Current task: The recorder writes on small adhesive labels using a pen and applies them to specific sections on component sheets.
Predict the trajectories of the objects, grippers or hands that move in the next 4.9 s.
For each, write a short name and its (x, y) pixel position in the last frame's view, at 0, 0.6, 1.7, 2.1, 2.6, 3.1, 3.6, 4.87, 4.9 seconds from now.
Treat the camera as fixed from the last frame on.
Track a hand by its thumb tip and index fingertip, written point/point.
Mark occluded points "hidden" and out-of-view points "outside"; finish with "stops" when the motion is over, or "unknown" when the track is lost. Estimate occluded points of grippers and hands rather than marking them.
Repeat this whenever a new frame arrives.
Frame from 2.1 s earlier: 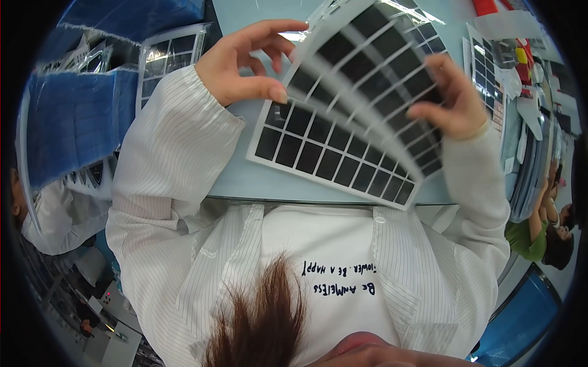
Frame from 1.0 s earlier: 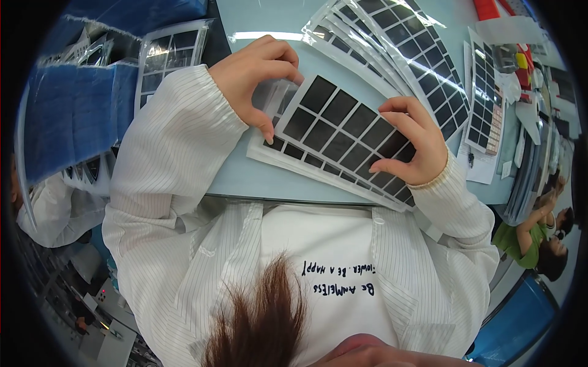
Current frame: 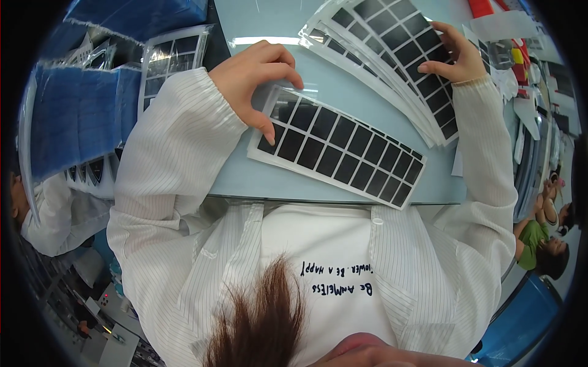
white sheet with black rectangles: (342, 150) (348, 137) (422, 55) (420, 53) (420, 53) (420, 53) hidden hidden hidden
white sheet with black rectangles: hidden hidden (341, 148) (339, 142) (352, 132) (360, 121) (410, 43) hidden hidden
left hand: (267, 131)/(296, 85) (271, 128)/(304, 78) (271, 130)/(298, 83) (269, 131)/(298, 87) (266, 127)/(298, 73) (280, 128)/(316, 55) (266, 129)/(298, 81) (273, 130)/(297, 71) (271, 133)/(295, 75)
right hand: (426, 66)/(434, 23) (381, 168)/(383, 120) (434, 63)/(441, 19) (385, 162)/(389, 84) (380, 169)/(393, 117) (379, 163)/(395, 110) (427, 67)/(435, 20) (386, 147)/(393, 107) (385, 149)/(393, 108)

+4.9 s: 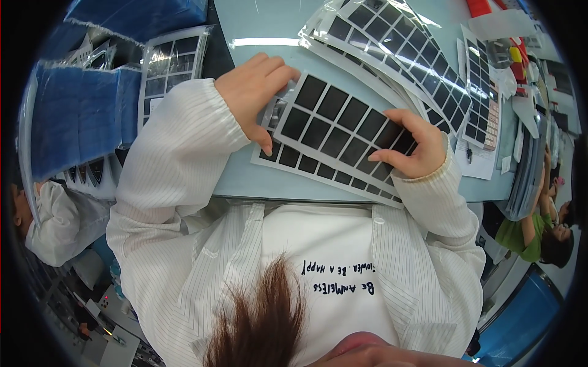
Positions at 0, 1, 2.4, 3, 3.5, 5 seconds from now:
stack of white sheets with black rectangles: (393, 57) (393, 57) (376, 58) (358, 43) (327, 83) (373, 67)
white sheet with black rectangles: (347, 128) (362, 117) (386, 60) hidden hidden hidden
white sheet with black rectangles: (479, 92) (479, 92) (479, 92) (479, 92) (479, 92) (465, 87)
left hand: (266, 139)/(292, 83) (304, 79)/(311, 34) outside (354, 81)/(344, 77) (314, 83)/(301, 75) (325, 88)/(327, 58)
right hand: (376, 158)/(386, 118) (377, 153)/(391, 112) (407, 153)/(450, 127) (396, 28)/(407, 42) (368, 78)/(370, 88) (448, 106)/(484, 106)

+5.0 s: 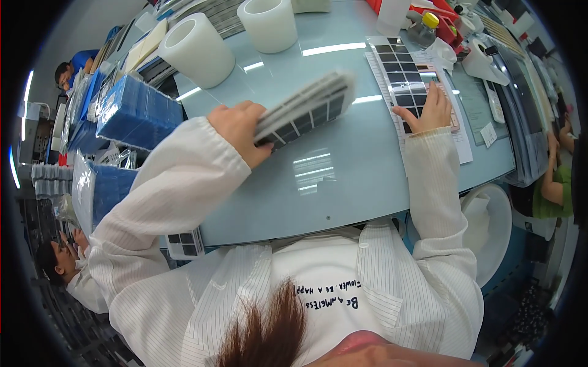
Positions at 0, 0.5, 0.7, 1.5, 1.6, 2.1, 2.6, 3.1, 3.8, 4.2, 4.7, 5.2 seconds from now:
stack of white sheets with black rectangles: (299, 115) (304, 118) (293, 115) (300, 124) (295, 122) (287, 124) (269, 131) (273, 140) (284, 150) (336, 144) (369, 121) (360, 151)
white sheet with black rectangles: (402, 81) (404, 80) (410, 91) hidden hidden hidden hidden hidden hidden hidden hidden hidden
left hand: (265, 146)/(259, 125) (278, 145)/(277, 100) (280, 140)/(272, 99) (278, 149)/(285, 110) (272, 148)/(284, 109) (247, 163)/(266, 101) (231, 171)/(195, 131) (233, 163)/(207, 136) (227, 157)/(220, 130) (291, 106)/(289, 91) (342, 79)/(348, 51) (295, 25)/(290, 3)
right hand: (398, 108)/(427, 83) (400, 109)/(435, 87) (408, 102)/(429, 91) (260, 161)/(264, 165) (282, 162)/(288, 160) (327, 126)/(333, 84) (326, 127)/(337, 91) (323, 140)/(326, 98) (339, 154)/(343, 130) (387, 188)/(377, 173) (386, 182)/(385, 165) (409, 208)/(395, 193)

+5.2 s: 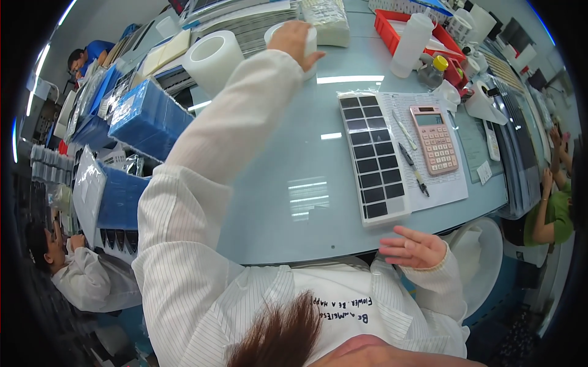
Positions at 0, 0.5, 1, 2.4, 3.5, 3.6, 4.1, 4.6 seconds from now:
stack of white sheets with black rectangles: (373, 156) (373, 156) (373, 156) (373, 156) (373, 156) (373, 156) (373, 156) (378, 171)
smaller roll of clear film: (291, 46) (287, 72) (269, 90) (285, 61) (284, 56) (290, 66) stops
left hand: (316, 55)/(315, 33) (282, 99)/(272, 80) (270, 119)/(255, 95) (305, 228)/(306, 222) (313, 287)/(318, 276) (310, 293)/(319, 281) (347, 165)/(338, 162) (378, 160)/(365, 152)
right hand: (408, 243)/(396, 228) (367, 201)/(366, 160) (300, 102)/(271, 68) (288, 82)/(285, 74) (301, 76)/(297, 56) (323, 103)/(318, 80) (421, 170)/(416, 162) (387, 162)/(396, 158)

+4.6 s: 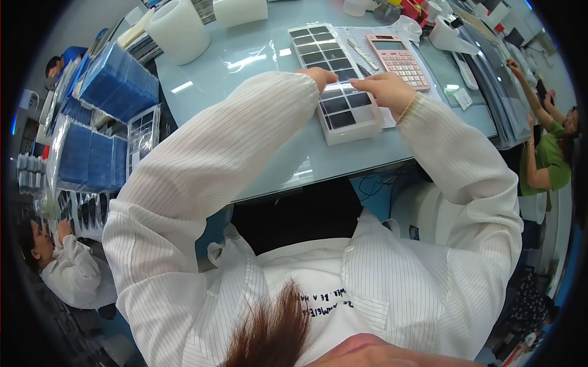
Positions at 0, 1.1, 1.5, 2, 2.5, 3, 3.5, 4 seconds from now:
stack of white sheets with black rectangles: (334, 83) (328, 79) (329, 88) (286, 79) (251, 97) (259, 96) (265, 98) (268, 99)
left hand: (336, 79)/(324, 79) (309, 81)/(302, 83) (306, 83)/(303, 87) (267, 74)/(263, 72) (244, 99)/(241, 93) (255, 101)/(251, 95) (259, 101)/(250, 95) (254, 80)/(248, 85)
right hand: (348, 83)/(361, 86) (345, 77)/(357, 84) (341, 45)/(351, 68) (309, 36)/(315, 45) (268, 53)/(285, 54) (275, 54)/(290, 59) (279, 57)/(295, 62) (278, 60)/(292, 66)

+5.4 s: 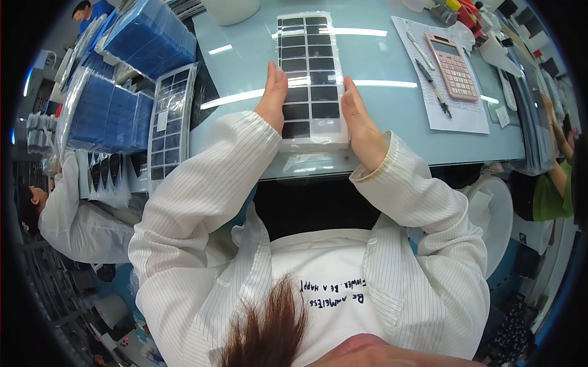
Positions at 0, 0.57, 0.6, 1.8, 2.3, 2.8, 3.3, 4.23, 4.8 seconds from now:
left hand: (272, 65)/(280, 68) (268, 32)/(282, 43) (269, 31)/(283, 43) (257, 154)/(257, 119) (263, 183)/(275, 131) (290, 134)/(300, 122) (297, 100)/(310, 79) (294, 103)/(281, 95) (294, 102)/(286, 89)
right hand: (351, 90)/(351, 81) (323, 40)/(337, 33) (324, 40)/(338, 34) (361, 167)/(336, 157) (344, 179)/(335, 184) (351, 137)/(346, 120) (339, 109)/(335, 97) (335, 101)/(340, 90) (337, 98)/(339, 81)

